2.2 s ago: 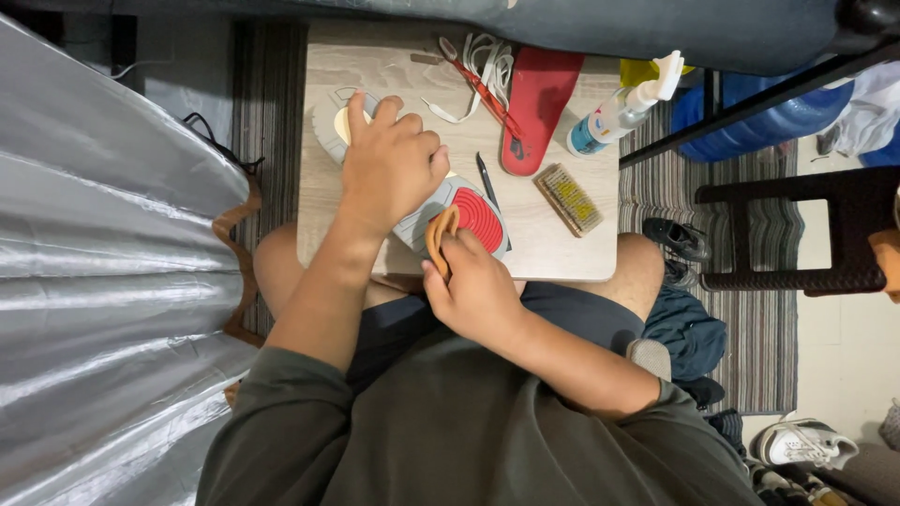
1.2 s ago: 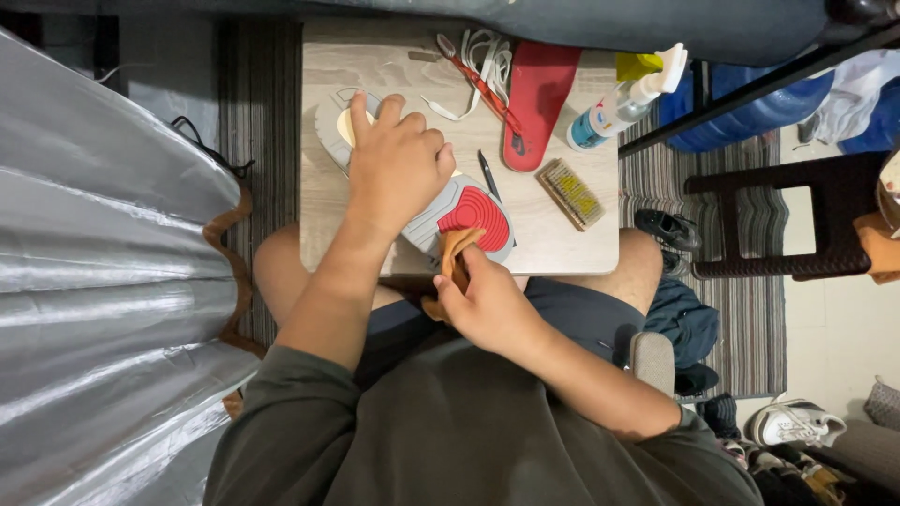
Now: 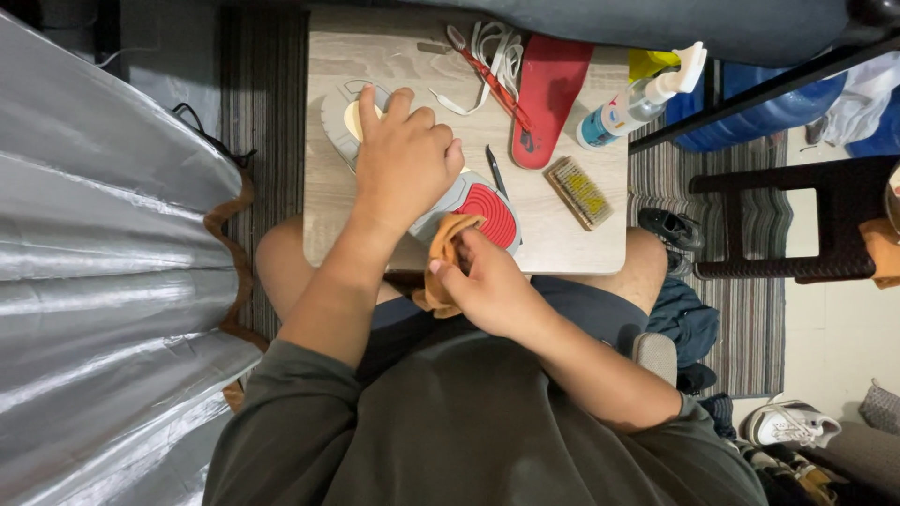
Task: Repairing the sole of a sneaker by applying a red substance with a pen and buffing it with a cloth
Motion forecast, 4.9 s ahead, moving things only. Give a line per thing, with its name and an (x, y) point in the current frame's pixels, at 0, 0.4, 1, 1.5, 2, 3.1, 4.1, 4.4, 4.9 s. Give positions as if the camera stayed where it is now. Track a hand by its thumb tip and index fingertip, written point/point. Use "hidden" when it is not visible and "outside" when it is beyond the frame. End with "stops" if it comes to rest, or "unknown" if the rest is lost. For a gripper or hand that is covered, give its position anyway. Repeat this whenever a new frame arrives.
grey-soled Nike sneaker: (419, 171) (419, 171) (419, 172) (418, 173) (418, 173) (403, 181) (412, 170) (408, 170) (411, 156)
orange cloth: (446, 256) (453, 263) (472, 248) (480, 256) (486, 261) (491, 279) (461, 276) (463, 283) (470, 279)
left hand: (457, 142)/(443, 141) (457, 141)/(443, 141) (458, 141)/(442, 141) (458, 143)/(442, 140) (458, 142)/(443, 139) (460, 148)/(443, 151) (393, 208)/(361, 160) (437, 268)/(352, 194) (466, 280)/(369, 225)
right hand: (438, 264)/(445, 261) (444, 280)/(460, 263) (460, 265)/(476, 263) (475, 271)/(486, 269) (484, 275)/(487, 265) (466, 235)/(466, 219) (460, 236)/(468, 224) (441, 231)/(435, 225) (406, 229)/(407, 220)

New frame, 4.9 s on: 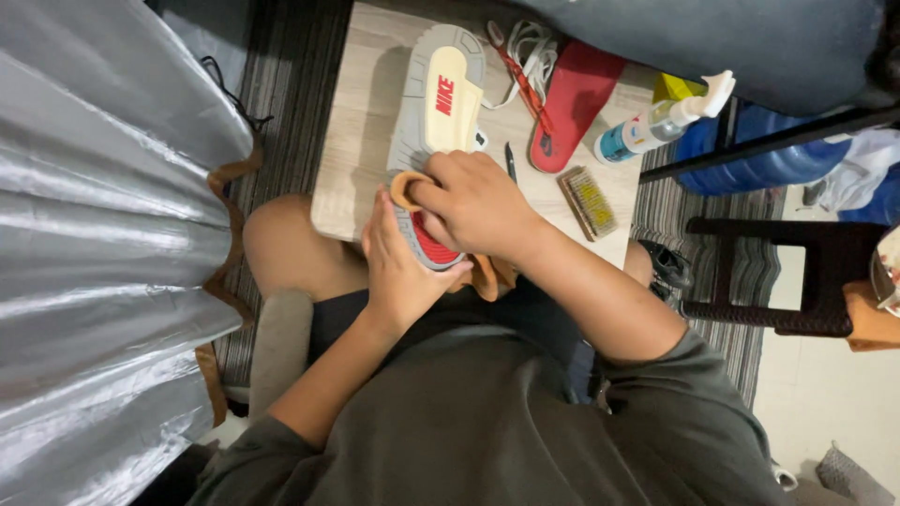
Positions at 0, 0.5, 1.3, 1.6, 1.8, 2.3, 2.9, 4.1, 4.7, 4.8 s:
orange cloth: (475, 264) (479, 265) (476, 267) (479, 268) (480, 261) (480, 264) (482, 269) (409, 188) stops
right hand: (421, 204)/(424, 197) (400, 215)/(410, 209) (397, 224)/(410, 218) (403, 233)/(410, 219) (409, 208)/(423, 199) (402, 213)/(408, 203) (401, 227)/(411, 222) (404, 210)/(412, 200) (406, 213)/(395, 191) (400, 214)/(393, 192)

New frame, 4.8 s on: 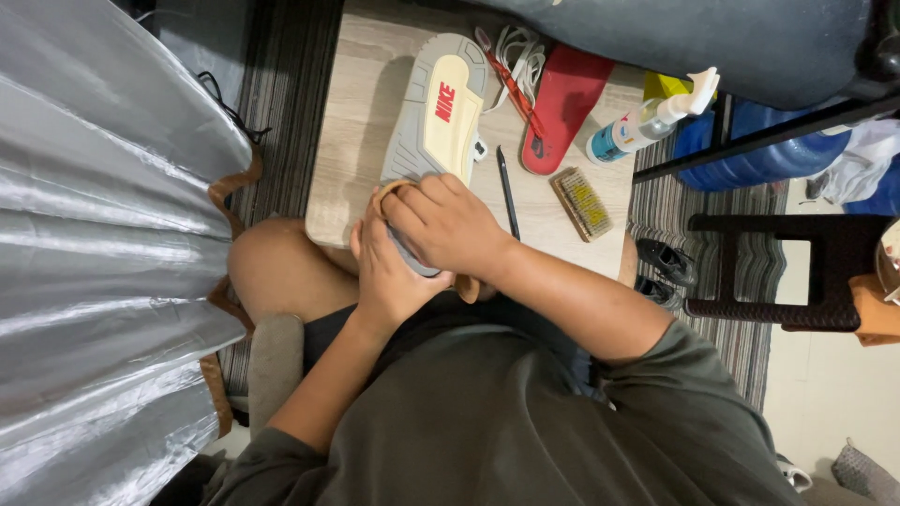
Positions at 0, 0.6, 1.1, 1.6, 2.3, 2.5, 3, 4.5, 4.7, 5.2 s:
grey-soled Nike sneaker: (432, 150) (433, 150) (437, 145) (443, 142) stops
orange cloth: (391, 193) (472, 278) (462, 276) (450, 277) (455, 269) (454, 269) (456, 269) (453, 274) stops
left hand: (450, 263)/(377, 201) (453, 265)/(380, 200) (447, 264)/(377, 190) (437, 261)/(380, 178) (443, 260)/(370, 182) (446, 250)/(368, 182) (447, 248)/(377, 178) (439, 251)/(374, 182) stops
right hand: (390, 219)/(383, 197) (391, 231)/(382, 219) (399, 201)/(388, 188) (377, 215)/(368, 202) (396, 187)/(382, 176) (395, 191)/(382, 178) (389, 201)/(382, 189) (393, 192)/(391, 174) (393, 189)/(396, 171) (377, 195)/(390, 179)

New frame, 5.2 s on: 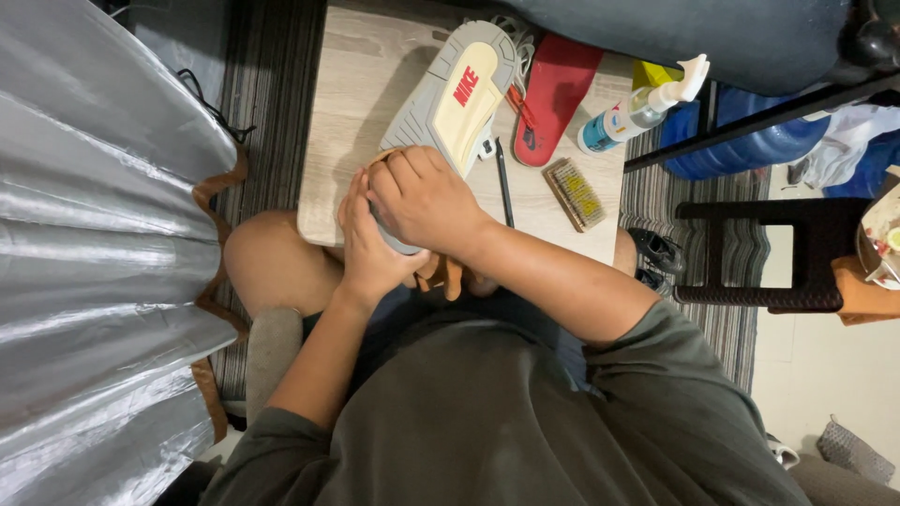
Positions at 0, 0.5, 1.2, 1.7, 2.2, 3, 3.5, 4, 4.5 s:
grey-soled Nike sneaker: (439, 132) (437, 134) (438, 134) (437, 135) (437, 135) (443, 136) (455, 137) (462, 137) (463, 139)
orange cloth: (440, 268) (441, 271) (441, 278) (383, 214) (397, 225) (420, 243) (454, 235) (476, 231) (486, 268)
left hand: (429, 243)/(364, 176) (431, 246)/(373, 176) (435, 235)/(368, 178) (398, 217)/(365, 175) (404, 221)/(361, 180) (436, 247)/(376, 194) (446, 263)/(403, 197) (466, 267)/(421, 204) (490, 281)/(481, 253)
right hand: (368, 189)/(380, 172) (357, 211)/(365, 188) (372, 231)/(378, 212) (385, 249)/(379, 226) (391, 264)/(396, 231) (429, 275)/(424, 253) (453, 261)/(459, 225) (468, 244)/(488, 216) (506, 286)/(482, 274)

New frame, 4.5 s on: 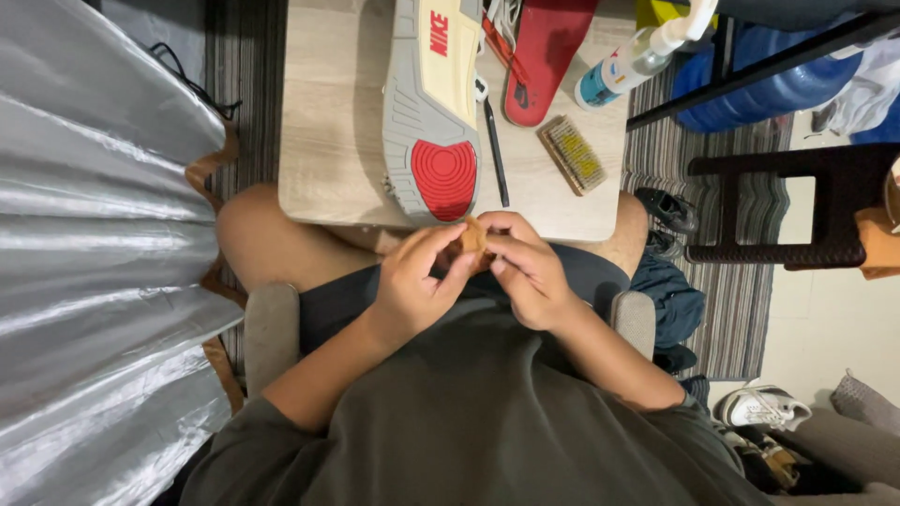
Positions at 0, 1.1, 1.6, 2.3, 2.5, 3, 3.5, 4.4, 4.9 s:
orange cloth: (471, 240) (525, 263) (493, 249) (476, 287) (479, 288) (434, 192) (409, 157) (416, 159) (417, 151)
black pen-like tool: (496, 152) (496, 152) (496, 152) (496, 152) (496, 152) (496, 152) (496, 152) (514, 139) (547, 159)
left hand: (477, 254)/(465, 224) (502, 250)/(505, 237) (463, 195)/(463, 166) (453, 266)/(445, 296) (451, 273)/(441, 279) (312, 134)/(337, 115) (442, 185)/(436, 123) (470, 181)/(474, 117) (478, 176)/(475, 113)
right hand: (493, 259)/(467, 247) (552, 272)/(523, 261) (514, 237)/(503, 222) (495, 287)/(490, 269) (510, 286)/(503, 234) (536, 127)/(541, 135) (448, 204)/(466, 151) (518, 160)/(528, 153) (519, 144)/(508, 139)

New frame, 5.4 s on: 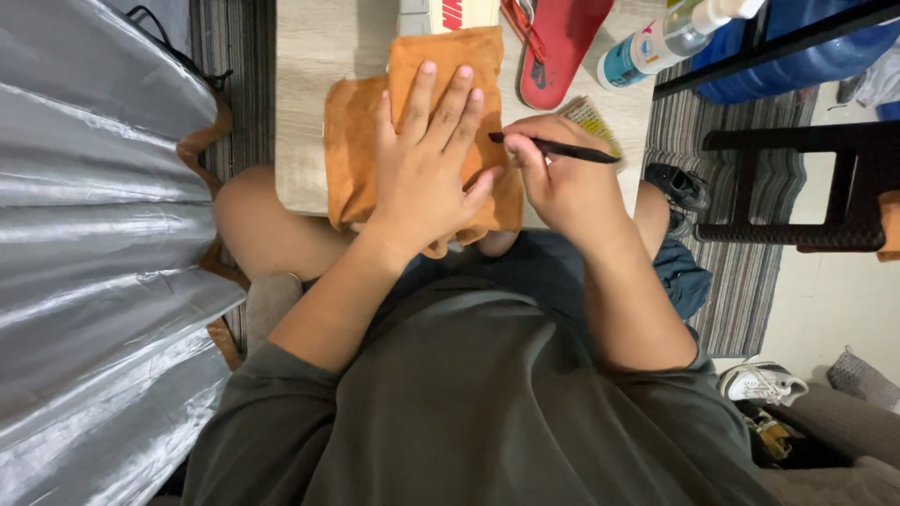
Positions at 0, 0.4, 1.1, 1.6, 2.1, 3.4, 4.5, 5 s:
black pen-like tool: (554, 148) (555, 148) (533, 154) (534, 168) (525, 187) (531, 184) (537, 195) (552, 193)
left hand: (494, 174)/(481, 90) (500, 176)/(481, 90) (506, 175)/(484, 86) (486, 157)/(485, 87) (488, 152)/(488, 88) (512, 120)/(496, 88) (514, 117)/(500, 86) (514, 110)/(497, 79)
right hand: (512, 137)/(506, 134) (521, 136)/(516, 141) (500, 141)/(507, 140) (511, 147)/(513, 158) (504, 159)/(506, 171) (508, 157)/(507, 168) (519, 168)/(513, 174) (530, 166)/(525, 162)

